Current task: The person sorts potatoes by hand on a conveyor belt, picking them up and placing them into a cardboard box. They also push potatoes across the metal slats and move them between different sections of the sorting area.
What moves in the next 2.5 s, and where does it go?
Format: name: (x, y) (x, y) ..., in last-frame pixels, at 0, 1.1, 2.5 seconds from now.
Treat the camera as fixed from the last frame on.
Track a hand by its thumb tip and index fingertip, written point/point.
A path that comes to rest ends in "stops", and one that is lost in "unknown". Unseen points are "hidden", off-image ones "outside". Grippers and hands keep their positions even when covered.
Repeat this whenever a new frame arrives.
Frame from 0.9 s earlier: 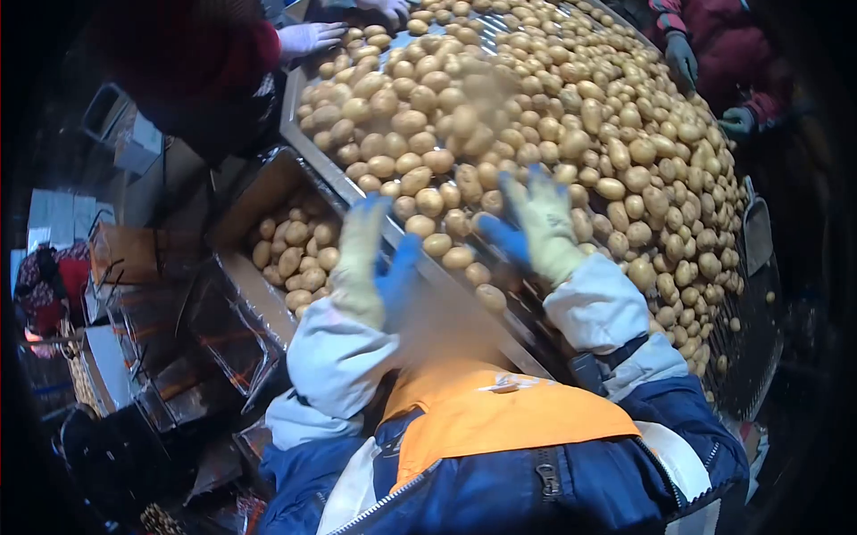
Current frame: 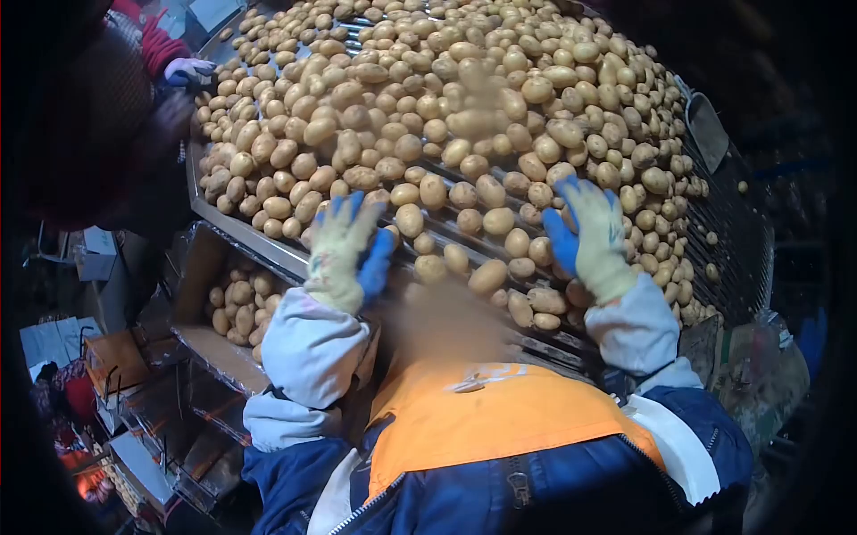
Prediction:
yellow-brown potato: hidden (494, 250) (512, 270)
left hand: (385, 235)/(378, 201) (400, 227)/(412, 218) (505, 291)/(490, 253)
right hand: (542, 221)/(546, 187) (476, 172)/(484, 146) (512, 202)/(508, 170)

